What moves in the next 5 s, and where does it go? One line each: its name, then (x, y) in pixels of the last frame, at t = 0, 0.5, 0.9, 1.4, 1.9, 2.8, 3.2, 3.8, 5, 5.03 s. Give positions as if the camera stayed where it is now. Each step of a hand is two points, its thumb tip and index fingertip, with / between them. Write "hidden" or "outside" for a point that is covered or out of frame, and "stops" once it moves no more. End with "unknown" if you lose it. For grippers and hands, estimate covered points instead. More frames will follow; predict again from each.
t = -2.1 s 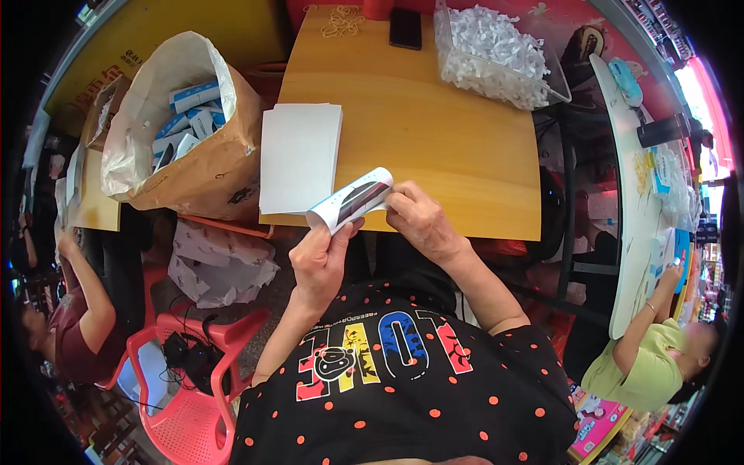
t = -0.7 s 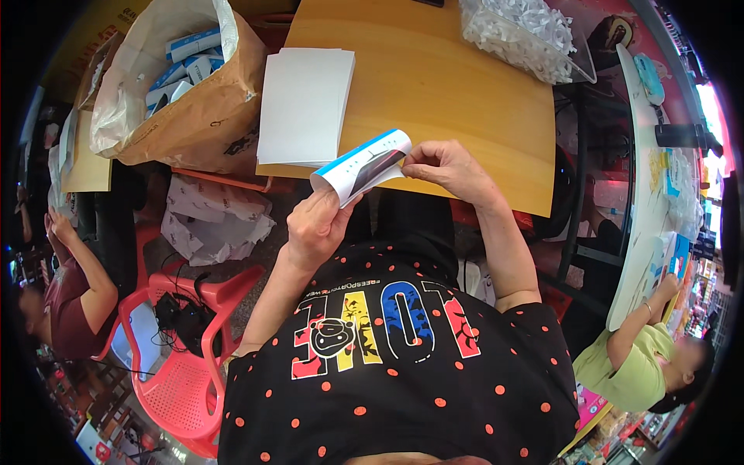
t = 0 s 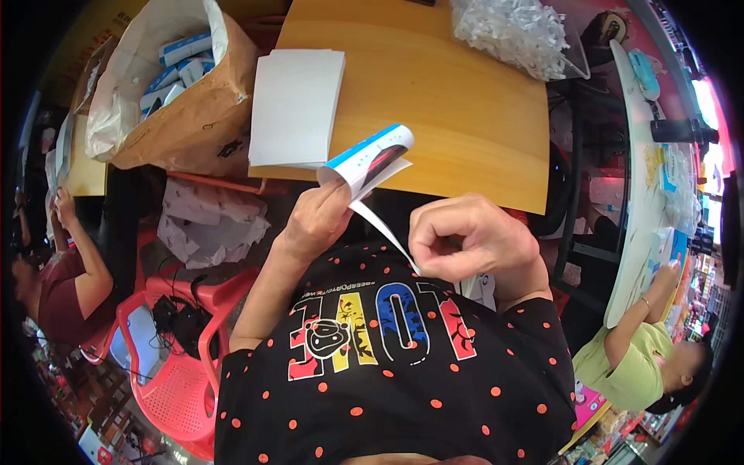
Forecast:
printed paper umbrella sleeve: (366, 162) (348, 158) (342, 138) (347, 145) (358, 147) (351, 165) (116, 79) hidden hidden hidden
printed paper umbrella sleeve: (296, 108) (296, 108) (296, 108) (296, 108) (296, 108) (296, 108) (296, 108) (290, 109) (316, 193) (318, 189)
left hand: (353, 193)/(353, 176) (318, 177)/(331, 163) (305, 152)/(322, 146) (314, 155)/(330, 148) (338, 160)/(344, 151) (300, 170)/(306, 175) (119, 149)/(93, 149) (228, 190)/(220, 172) (286, 183)/(281, 153) (287, 186)/(282, 155)
right hand: (427, 259)/(434, 257) (550, 18)/(551, 8) (407, 139)/(409, 133) (403, 139)/(404, 134) (380, 148)/(381, 136) (398, 159)/(393, 169) (373, 152)/(366, 147) (325, 165)/(317, 140) (388, 220)/(381, 214) (391, 213)/(385, 207)

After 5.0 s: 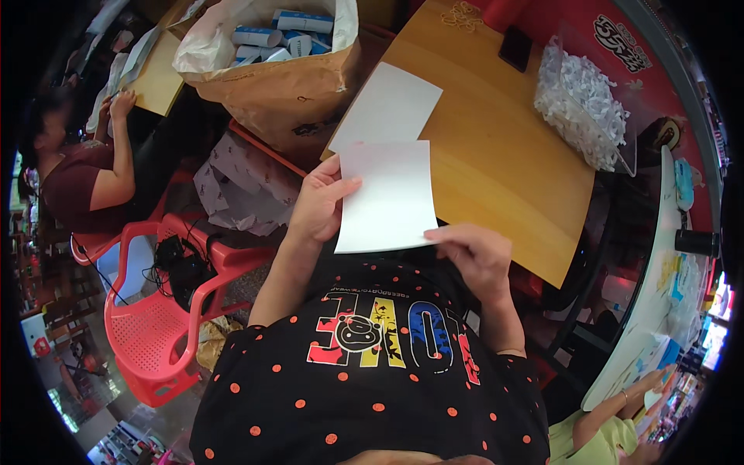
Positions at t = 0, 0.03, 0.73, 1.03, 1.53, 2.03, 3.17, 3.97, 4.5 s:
printed paper umbrella sleeve: (385, 196) (388, 194) (412, 195) (420, 183) (421, 181) (415, 181) (415, 188) (403, 175) (406, 178)
left hand: (360, 177)/(364, 150) (361, 180)/(365, 152) (389, 220)/(399, 216) (357, 196)/(364, 174) (391, 204)/(401, 198) (391, 197)/(395, 196) (392, 191)/(404, 189) (376, 178)/(390, 178) (389, 189)/(397, 181)
right hand: (441, 241)/(438, 234) (445, 236)/(443, 229) (450, 188)/(446, 186) (466, 182)/(465, 176) (465, 183)/(469, 180) (457, 182)/(458, 179) (450, 193)/(450, 188) unknown

